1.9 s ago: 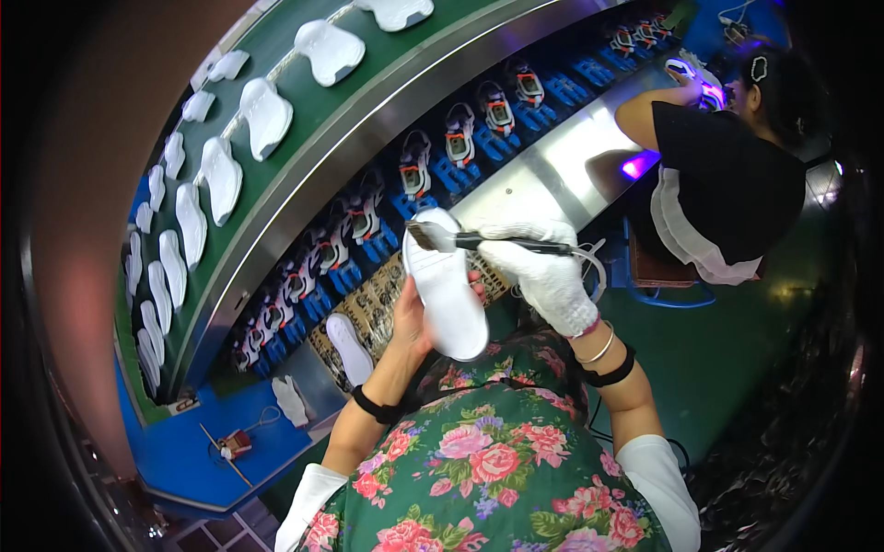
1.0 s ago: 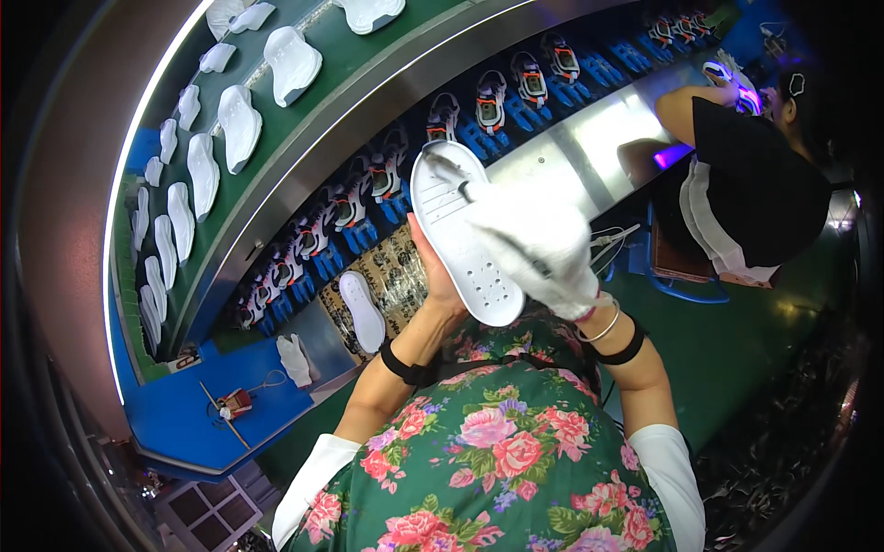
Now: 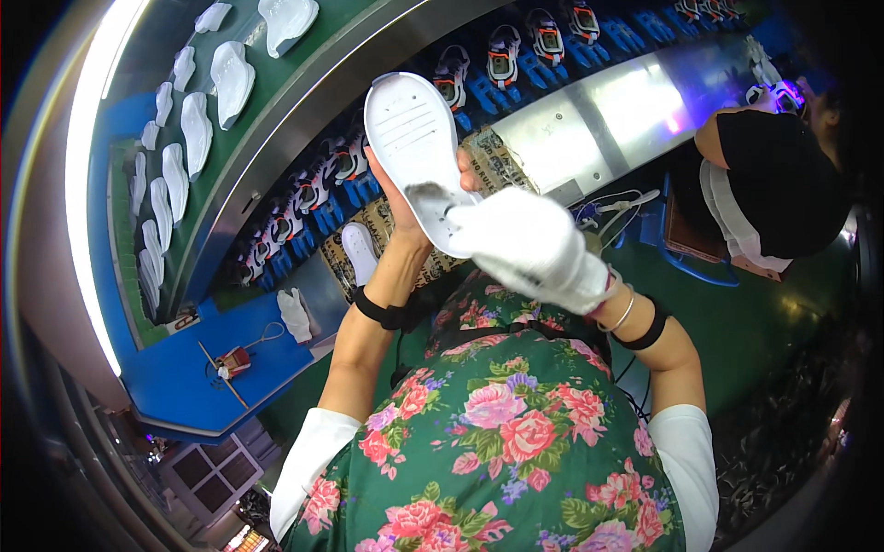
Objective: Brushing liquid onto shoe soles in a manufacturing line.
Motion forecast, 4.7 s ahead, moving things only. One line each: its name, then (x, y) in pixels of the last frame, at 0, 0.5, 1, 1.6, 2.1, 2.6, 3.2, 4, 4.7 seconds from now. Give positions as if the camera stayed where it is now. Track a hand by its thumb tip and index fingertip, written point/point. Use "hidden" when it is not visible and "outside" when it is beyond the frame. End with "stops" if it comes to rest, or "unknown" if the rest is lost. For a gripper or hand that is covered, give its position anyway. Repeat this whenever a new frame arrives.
black brush with feed tube: (477, 221) (479, 282) (498, 266) (533, 200) (554, 153) (558, 144) (556, 176) (549, 237) (569, 213)
white shoe sole: (421, 163) (418, 164) (452, 175) (478, 182) (496, 144) (503, 153) (485, 107) (506, 95) (532, 86)
left hand: (359, 154)/(452, 137) (351, 138)/(445, 123) (399, 125)/(491, 139) (441, 176)/(486, 170) (447, 152)/(513, 136) (460, 162)/(513, 146) (430, 122)/(506, 93) (431, 95)/(517, 91) (468, 86)/(539, 95)
right hand: (475, 251)/(460, 237) (483, 302)/(469, 294) (494, 274)/(485, 265) (535, 209)/(528, 198) (551, 169)/(546, 139) (552, 168)/(542, 142) (540, 187)/(535, 169) (545, 256)/(535, 244) (563, 228)/(561, 214)

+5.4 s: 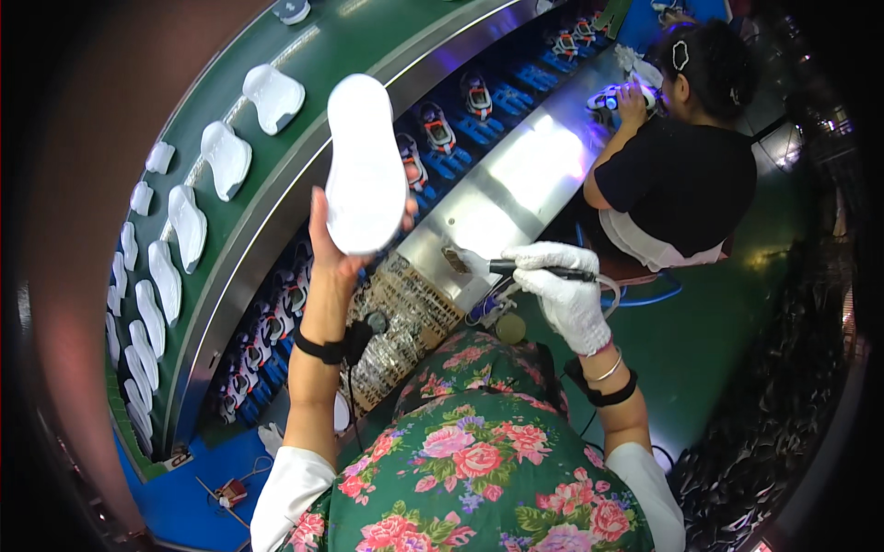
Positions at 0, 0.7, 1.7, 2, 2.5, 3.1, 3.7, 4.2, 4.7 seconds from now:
black brush with feed tube: (517, 268) (517, 262) (502, 261) (435, 263) (387, 276) (405, 294) (397, 340) (410, 322) (413, 365)
white shoe sole: (365, 163) (341, 37) (341, 37) (341, 37) (341, 37) hidden hidden hidden hidden
white shoe sole: hidden outside (328, 235) (395, 287) (389, 299) (380, 303) (365, 296) (353, 285) (361, 285)
left hand: (307, 189)/(386, 148) (418, 15)/(422, 20) (325, 255)/(348, 215) (397, 322)/(408, 274) (332, 297)/(394, 257) (330, 295)/(400, 263) (315, 297)/(385, 264) (307, 288)/(373, 260) (307, 265)/(382, 248)
right hand: (523, 278)/(518, 265) (517, 268)/(514, 259) (481, 272)/(473, 261) (440, 280)/(431, 262) (395, 294)/(377, 276) (408, 309)/(394, 296) (406, 346)/(389, 338) (418, 342)/(404, 335) (420, 372)/(401, 369)

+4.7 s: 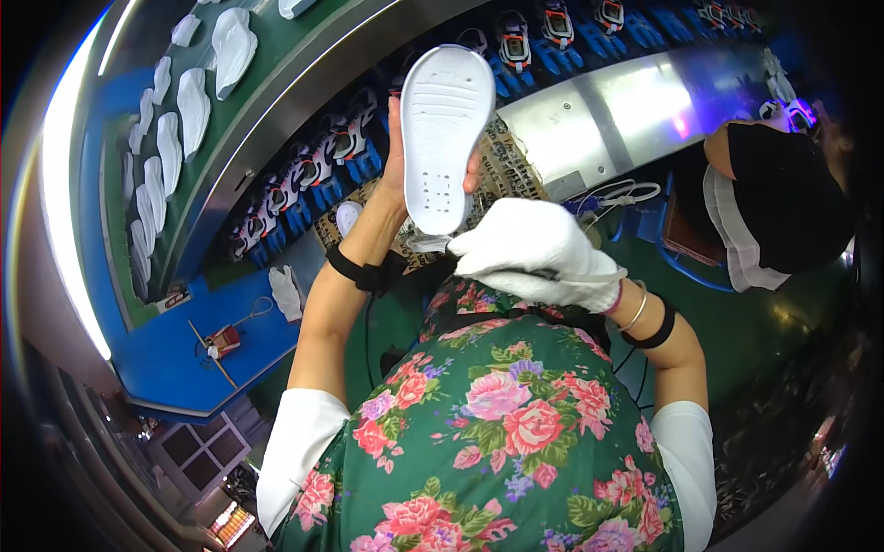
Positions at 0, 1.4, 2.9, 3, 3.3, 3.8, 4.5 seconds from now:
black brush with feed tube: (481, 254) (479, 158) (512, 137) (510, 146) (531, 141) (521, 222) (557, 241)
white shoe sole: (443, 138) (426, 166) (451, 117) (454, 114) (455, 90) (467, 83) (517, 69)
left hand: (378, 100)/(481, 105) (402, 173)/(433, 146) (407, 123)/(486, 93) (407, 117)/(487, 88) (405, 97)/(495, 67) (411, 81)/(509, 66) (432, 65)/(544, 68)
right hand: (484, 264)/(467, 254) (468, 172)/(456, 153) (508, 187)/(495, 160) (512, 182)/(500, 157) (533, 170)/(525, 143) (523, 239)/(516, 221) (550, 261)/(550, 247)

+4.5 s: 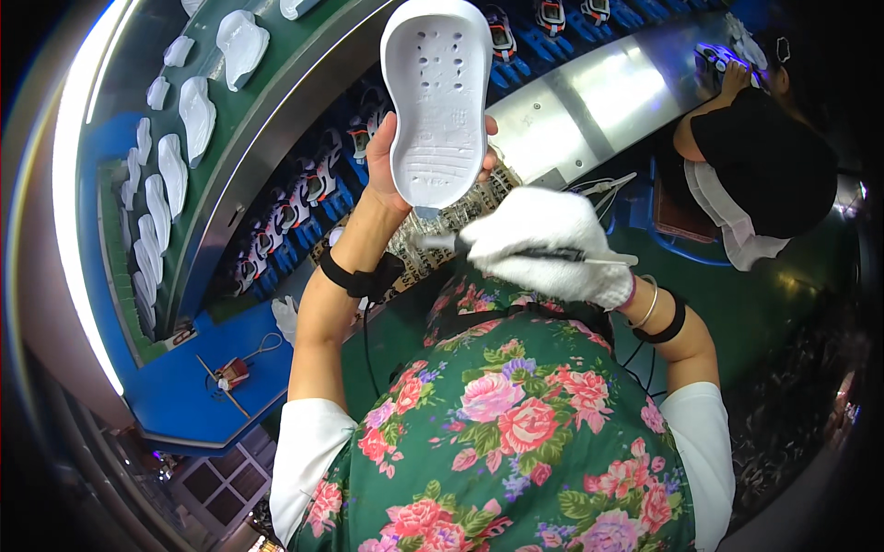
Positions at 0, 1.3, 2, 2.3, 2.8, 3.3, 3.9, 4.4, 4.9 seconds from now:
black brush with feed tube: (495, 248) (588, 163) (638, 161) (617, 155) (641, 153) (647, 159) (619, 134) (596, 93) (546, 139)
white shoe sole: (437, 103) (508, 82) outside stops
white shoe sole: hidden hidden outside outside hidden hidden (498, 60) (514, 146) (506, 145)
left hand: (370, 112)/(471, 93) (456, 63)/(532, 70) outside outside unknown
right hand: (492, 266)/(487, 254) (585, 177)/(585, 150) (634, 165)/(631, 155) (614, 159)/(609, 148) (636, 155)/(631, 145) (641, 160)/(638, 147) (620, 132)/(611, 121) (609, 113)/(596, 80) (531, 166)/(517, 133)

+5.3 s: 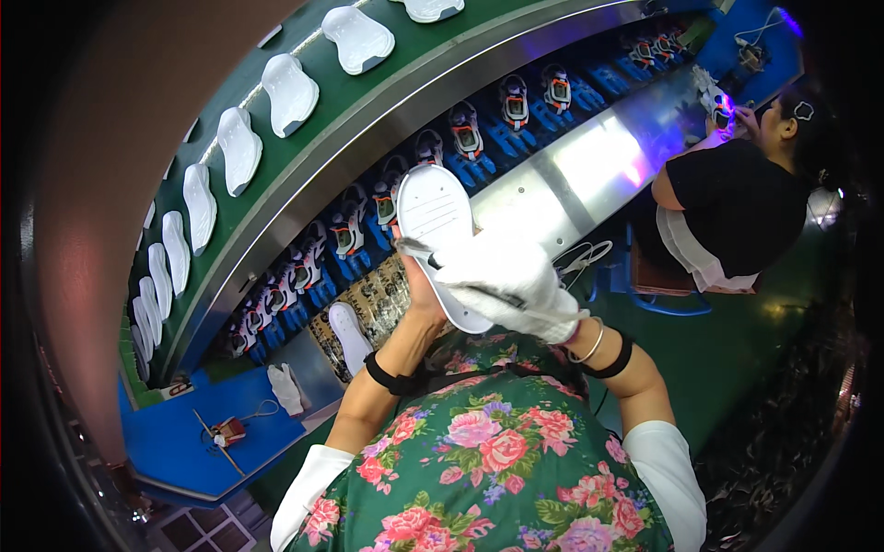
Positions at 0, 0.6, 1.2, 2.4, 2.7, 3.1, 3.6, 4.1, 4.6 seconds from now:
black brush with feed tube: (459, 272) (481, 285) (495, 277) (518, 264) (532, 249) (561, 242) (558, 232) (570, 211) (548, 261)
white shoe sole: (442, 246) (439, 233) (435, 214) (454, 222) (471, 241) (491, 221) (519, 223) (497, 198) (503, 176)
left hand: (385, 228)/(447, 198) (383, 216)/(462, 201) (383, 201)/(462, 191) (415, 192)/(481, 198) (462, 233)/(483, 221) (441, 233)/(482, 211) (485, 220)/(533, 214) (462, 195)/(516, 178) (461, 173)/(527, 160)
right hand: (468, 279)/(455, 259) (473, 297)/(459, 285) (489, 300)/(476, 288) (513, 276)/(510, 262) (523, 257)/(518, 244) (555, 256)/(558, 237) (555, 246)/(551, 224) (567, 225)/(565, 201) (547, 275)/(542, 257)

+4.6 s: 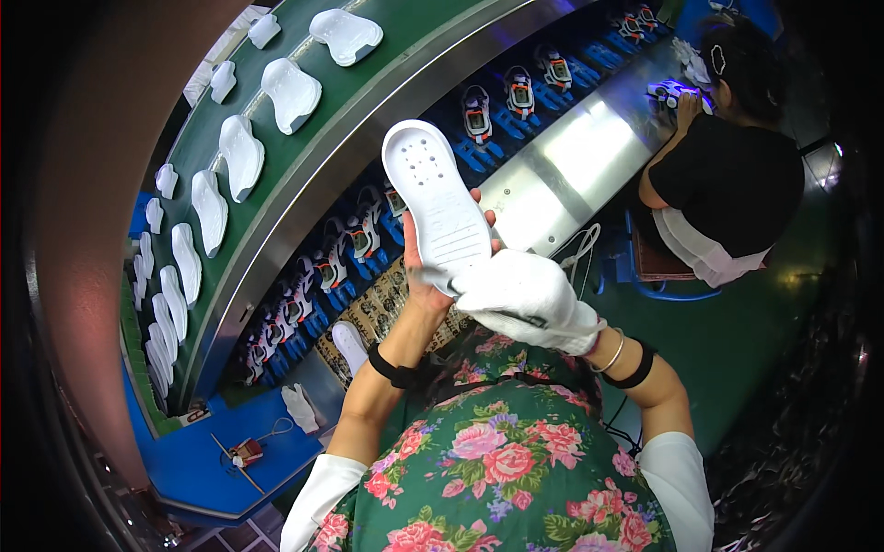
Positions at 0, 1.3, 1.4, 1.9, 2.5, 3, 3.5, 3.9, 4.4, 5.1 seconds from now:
black brush with feed tube: (477, 297) (502, 263) (496, 292) (554, 194) (619, 208) (599, 218) (563, 220) (552, 232) (533, 241) (540, 248)
white shoe sole: (345, 34) (345, 34) (345, 34) (345, 34) (345, 34) (345, 34) (359, 49) (371, 61) (409, 116) (333, 108)
white shoe sole: (439, 207) (473, 171) (475, 171) (495, 213) (468, 14) outside outside outside outside hidden
left hand: (398, 211)/(464, 185) (419, 154)/(495, 154) (420, 154)/(495, 155) (457, 201)/(515, 200) (401, 17)/(483, 0) (435, 9)/(451, 4) (321, 46)/(351, 50) (361, 88)/(355, 74) (410, 204)/(418, 166) (305, 188)/(340, 158)
right hand: (479, 310)/(466, 295) (520, 297)/(506, 284) (515, 312)/(500, 306) (550, 203)/(546, 188) (622, 221)/(620, 205) (596, 225)/(594, 212) (561, 228)/(557, 216) (549, 239)/(544, 227) (522, 251)/(515, 238) (533, 256)/(528, 244)

